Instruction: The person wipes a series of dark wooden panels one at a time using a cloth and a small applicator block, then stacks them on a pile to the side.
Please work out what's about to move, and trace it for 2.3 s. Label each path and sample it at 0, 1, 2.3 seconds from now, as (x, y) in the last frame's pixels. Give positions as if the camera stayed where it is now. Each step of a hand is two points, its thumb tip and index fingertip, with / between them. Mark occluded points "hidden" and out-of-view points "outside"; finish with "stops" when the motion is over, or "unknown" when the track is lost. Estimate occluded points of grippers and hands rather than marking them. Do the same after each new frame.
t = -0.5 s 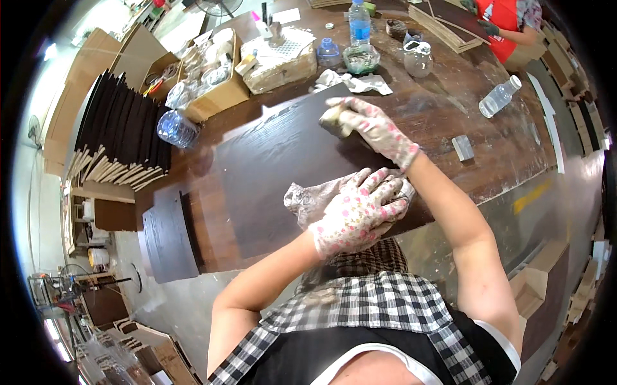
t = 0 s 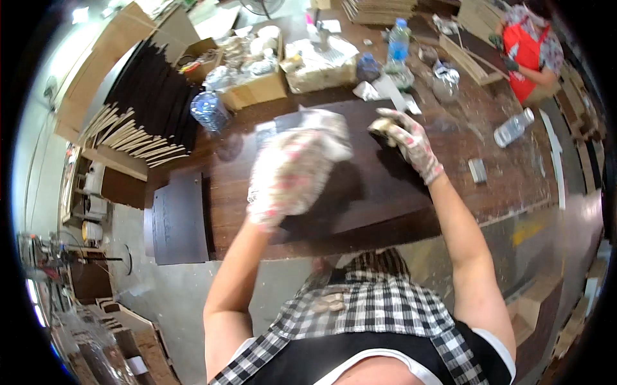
dark wooden panel: (349, 168) (297, 197) (184, 129)
stained white cloth: (320, 138) (230, 221) (169, 186)
small applicator block: (382, 130) (315, 151) (450, 166)
left hand: (308, 160)/(312, 138) (220, 201)/(222, 191) (174, 190)/(160, 174)
right hand: (389, 128)/(378, 114) (320, 152)/(318, 118) (470, 174)/(472, 155)

